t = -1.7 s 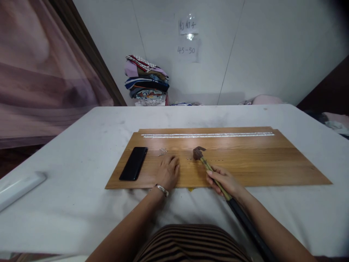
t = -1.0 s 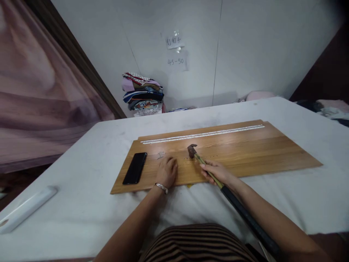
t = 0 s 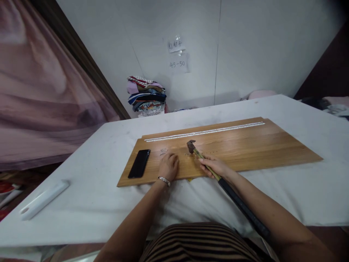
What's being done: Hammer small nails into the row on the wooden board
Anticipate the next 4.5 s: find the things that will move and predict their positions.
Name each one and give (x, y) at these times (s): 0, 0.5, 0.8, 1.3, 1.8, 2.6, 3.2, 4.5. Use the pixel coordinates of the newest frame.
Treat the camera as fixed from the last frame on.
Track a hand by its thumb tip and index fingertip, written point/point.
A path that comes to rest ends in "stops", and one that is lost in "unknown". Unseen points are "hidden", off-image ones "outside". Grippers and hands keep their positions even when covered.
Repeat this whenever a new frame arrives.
left hand: (159, 161)/(161, 159) (159, 161)/(161, 158) (160, 161)/(161, 159) (160, 162)/(161, 159) (160, 162)/(161, 159) (160, 162)/(161, 159) (160, 163)/(161, 159) (160, 163)/(161, 166)

